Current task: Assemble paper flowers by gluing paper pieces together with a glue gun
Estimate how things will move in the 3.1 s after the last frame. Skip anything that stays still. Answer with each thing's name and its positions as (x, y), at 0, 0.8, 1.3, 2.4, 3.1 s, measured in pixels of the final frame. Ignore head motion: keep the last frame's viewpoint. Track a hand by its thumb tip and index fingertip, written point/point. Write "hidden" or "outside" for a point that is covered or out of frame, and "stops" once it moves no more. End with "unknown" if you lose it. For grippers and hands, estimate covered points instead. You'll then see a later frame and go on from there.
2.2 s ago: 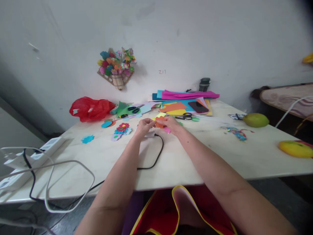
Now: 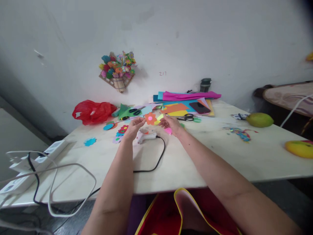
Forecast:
orange paper flower with pink center: (150, 119) (148, 118) (126, 129) (136, 131) (136, 131)
left hand: (146, 121)/(145, 122) (145, 121)/(144, 122) (122, 127)/(121, 130) (155, 121)/(155, 122) (158, 121)/(157, 129)
right hand: (161, 114)/(160, 121) (157, 118)/(158, 124) (163, 119)/(162, 123) (171, 115)/(170, 118) (179, 124)/(177, 123)

